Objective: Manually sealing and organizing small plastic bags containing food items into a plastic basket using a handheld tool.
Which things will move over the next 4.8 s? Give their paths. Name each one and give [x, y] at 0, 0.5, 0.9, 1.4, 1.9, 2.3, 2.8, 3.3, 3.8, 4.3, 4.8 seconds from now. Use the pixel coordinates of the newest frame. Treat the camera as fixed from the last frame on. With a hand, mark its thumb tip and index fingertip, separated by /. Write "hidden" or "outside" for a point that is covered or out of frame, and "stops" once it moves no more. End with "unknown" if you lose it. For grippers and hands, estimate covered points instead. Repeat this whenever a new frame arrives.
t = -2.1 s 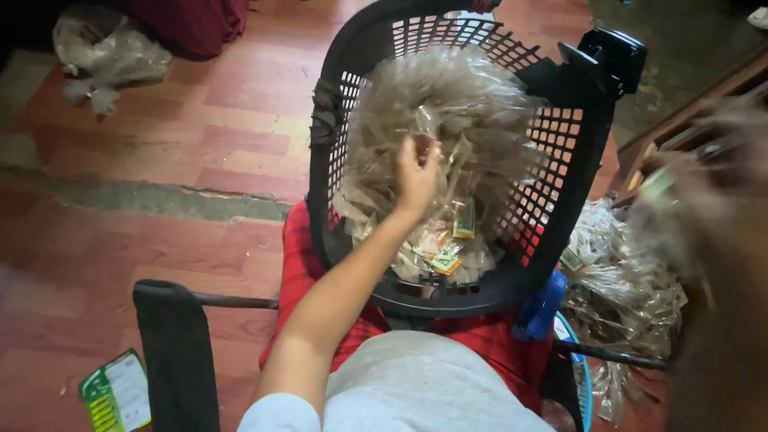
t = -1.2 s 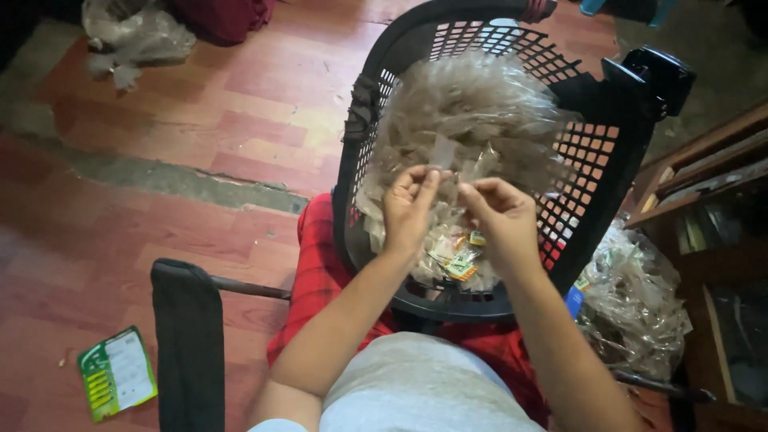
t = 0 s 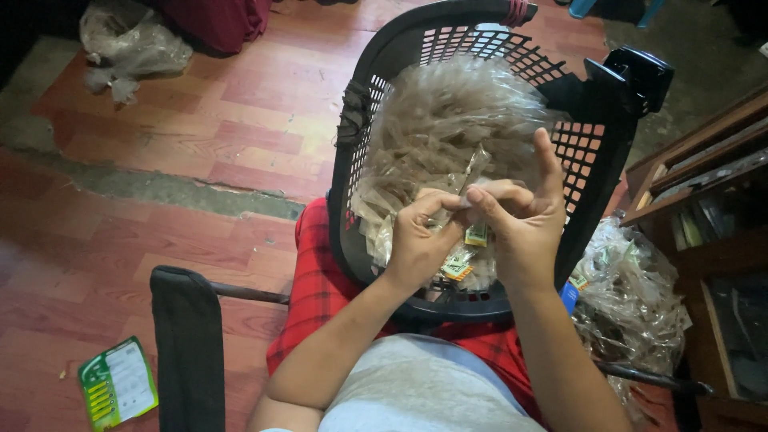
bunch of narrow clear plastic packets: [466, 198] [460, 200] [459, 200] [474, 188] [470, 203] [472, 200] [481, 199] [478, 203] [482, 230] [454, 198] [465, 205]
left hand: [476, 218]/[471, 208] [457, 208]/[456, 202] [456, 201]/[457, 198] [491, 206]/[487, 181] [486, 217]/[489, 215] [488, 218]/[487, 216] [491, 225]/[488, 224] [489, 218]/[490, 218] [491, 237]/[496, 238] [458, 189]/[465, 191] [469, 198]/[480, 200]
right hand: [465, 192]/[542, 133] [494, 159]/[522, 104] [522, 176]/[523, 182] [486, 191]/[496, 175] [494, 162]/[499, 148] [479, 180]/[478, 169] [490, 178]/[491, 181] [524, 165]/[529, 157] [536, 179]/[500, 171] [501, 190]/[508, 190] [472, 196]/[479, 183]

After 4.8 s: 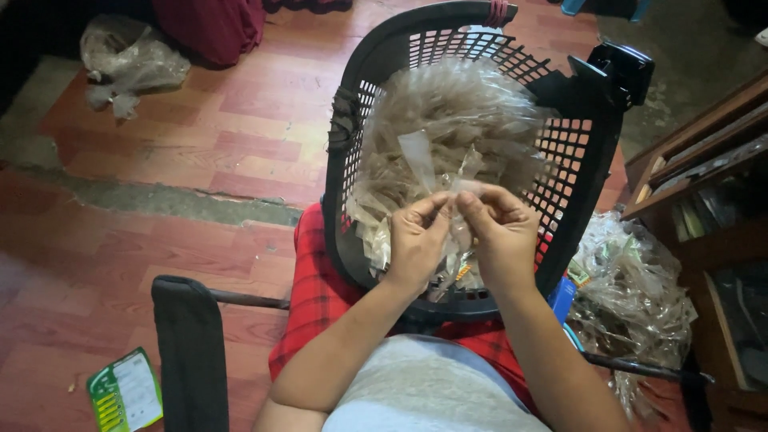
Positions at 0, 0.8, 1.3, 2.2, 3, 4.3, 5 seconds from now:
bunch of narrow clear plastic packets: [454, 204] [476, 207] [436, 201] [404, 190] [403, 181] [436, 212] [453, 211]
left hand: [456, 197]/[468, 199] [482, 238]/[488, 238] [434, 191]/[441, 194] [410, 184]/[412, 191] [405, 173]/[404, 181] [440, 200]/[439, 200] [451, 200]/[452, 204]
right hand: [460, 195]/[467, 181] [469, 185]/[475, 168] [463, 200]/[472, 184] [466, 149]/[478, 142] [475, 139]/[481, 128] [465, 212]/[484, 176] [448, 209]/[468, 181]

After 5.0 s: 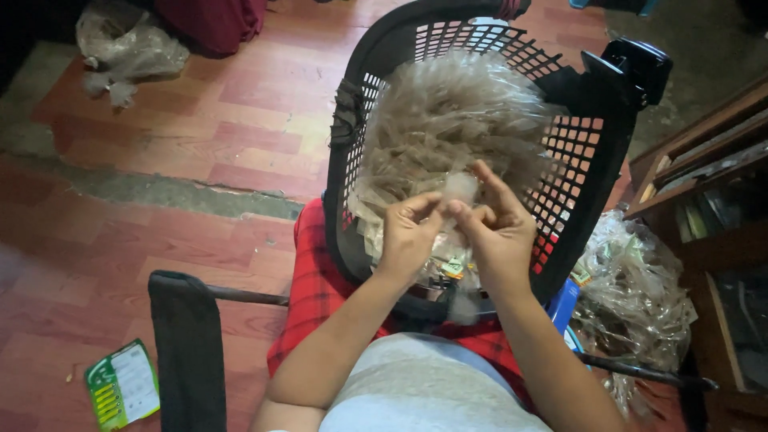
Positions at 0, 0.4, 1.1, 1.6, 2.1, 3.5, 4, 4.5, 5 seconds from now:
blue stapler: [564, 304] [564, 304] [564, 304] [564, 304] [564, 304] [564, 304] [683, 259] [564, 217] [572, 226]
bunch of narrow clear plastic packets: [458, 210] [461, 222] [603, 262] [519, 250] [465, 250] [473, 248] [487, 266] [497, 261] [498, 259]
small cardboard label: hidden hidden [476, 234] [459, 186] [461, 199] [473, 214] [490, 235] [495, 238] [499, 246]
left hand: [457, 200]/[457, 203] [459, 203]/[463, 208] [475, 244]/[475, 224] [460, 183]/[456, 165] [460, 186]/[463, 178] [471, 224]/[465, 232] [489, 244]/[449, 259] [496, 246]/[485, 251] [511, 248]/[501, 241]
right hand: [453, 209]/[474, 180] [464, 192]/[467, 191] [673, 213]/[654, 219] [519, 209]/[518, 207] [465, 214]/[470, 199] [556, 298]/[585, 302] [647, 270]/[675, 237] [581, 187]/[529, 200] [615, 202]/[540, 216]

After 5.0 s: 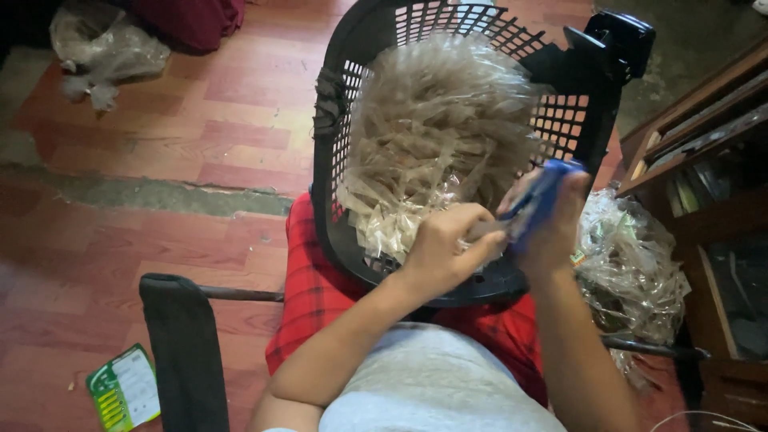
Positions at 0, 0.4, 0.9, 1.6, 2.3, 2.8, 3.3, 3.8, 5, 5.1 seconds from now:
blue stapler: [540, 202] [585, 295] [522, 311] stops
bunch of narrow clear plastic packets: [486, 242] [389, 220] [351, 200] stops
small cardboard label: [486, 229] [369, 180] hidden hidden hidden hidden hidden hidden hidden hidden
bunch of narrow clear plastic packets: hidden hidden [439, 177] [392, 156] [465, 194] [450, 187] [445, 191] [455, 184] stops
left hand: [499, 231]/[488, 224] [381, 168]/[367, 132] [441, 209]/[456, 180] [395, 156]/[405, 134] [486, 213]/[491, 207] [461, 200]/[470, 218] [460, 197]/[460, 211] [461, 195]/[451, 186] [453, 190]/[451, 197] [450, 188]/[451, 202]
right hand: [599, 178]/[527, 197] [617, 267]/[615, 263] [578, 277]/[589, 260] [502, 108]/[486, 106] [486, 168]/[463, 106] [463, 148]/[464, 149] [438, 194]/[438, 191] [449, 178]/[457, 169] [466, 171]/[454, 176] [469, 170]/[458, 173]

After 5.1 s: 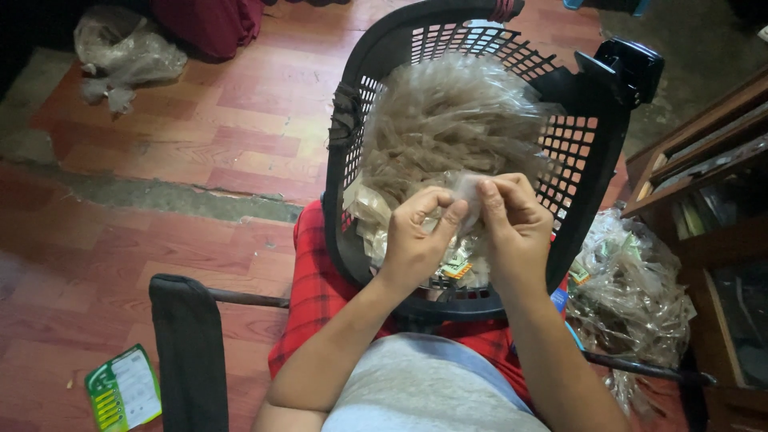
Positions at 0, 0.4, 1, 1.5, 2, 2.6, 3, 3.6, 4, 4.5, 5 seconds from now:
bunch of narrow clear plastic packets: [468, 198] [466, 199] [456, 219] [459, 211] [420, 195] [430, 195] [468, 208] [441, 194] [452, 202] [470, 219] [475, 205]
left hand: [461, 202]/[461, 215] [461, 198]/[465, 216] [447, 215]/[426, 146] [450, 209]/[433, 151] [422, 191]/[425, 194] [416, 194]/[425, 191] [475, 227]/[480, 229] [443, 184]/[448, 185] [456, 196]/[465, 197] [468, 218]/[469, 221] [477, 239]/[474, 236]
right hand: [481, 185]/[470, 188] [474, 189]/[470, 190] [460, 197]/[516, 143] [456, 201]/[478, 174] [462, 138]/[478, 130] [473, 114]/[479, 114] [499, 121]/[506, 95] [467, 182]/[474, 175] [452, 191]/[456, 185] [472, 174]/[467, 179] [471, 177]/[472, 175]

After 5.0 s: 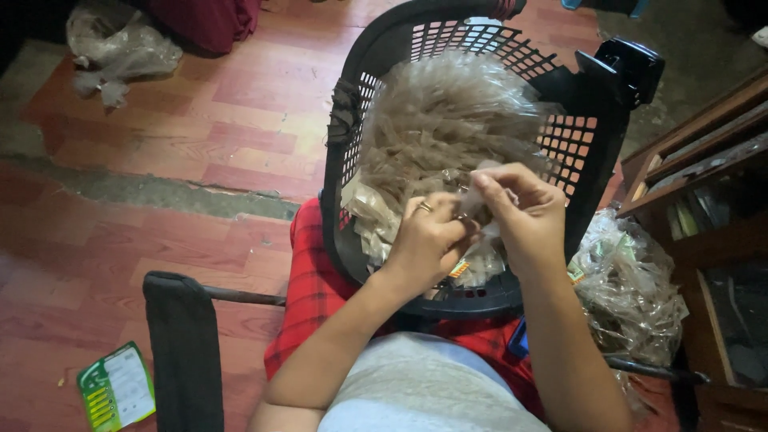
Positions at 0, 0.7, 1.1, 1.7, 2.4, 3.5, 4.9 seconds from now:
blue stapler: [518, 340] [518, 340] [518, 340] [518, 340] [518, 340] [518, 340] [583, 210]
bunch of narrow clear plastic packets: [475, 204] [451, 216] [458, 205] [501, 229] [470, 240] [466, 243] [504, 257]
small cardboard label: hidden hidden hidden hidden [450, 206] [471, 205] [505, 242]
left hand: [477, 238]/[473, 235] [450, 194]/[452, 200] [451, 195]/[458, 204] [375, 184]/[376, 166] [441, 211]/[439, 194] [465, 215]/[452, 226] [498, 252]/[481, 259]
right hand: [472, 176]/[473, 174] [451, 193]/[467, 167] [455, 188]/[458, 191] [512, 189]/[509, 204] [472, 202]/[470, 204] [467, 207]/[473, 207] [562, 205]/[569, 193]

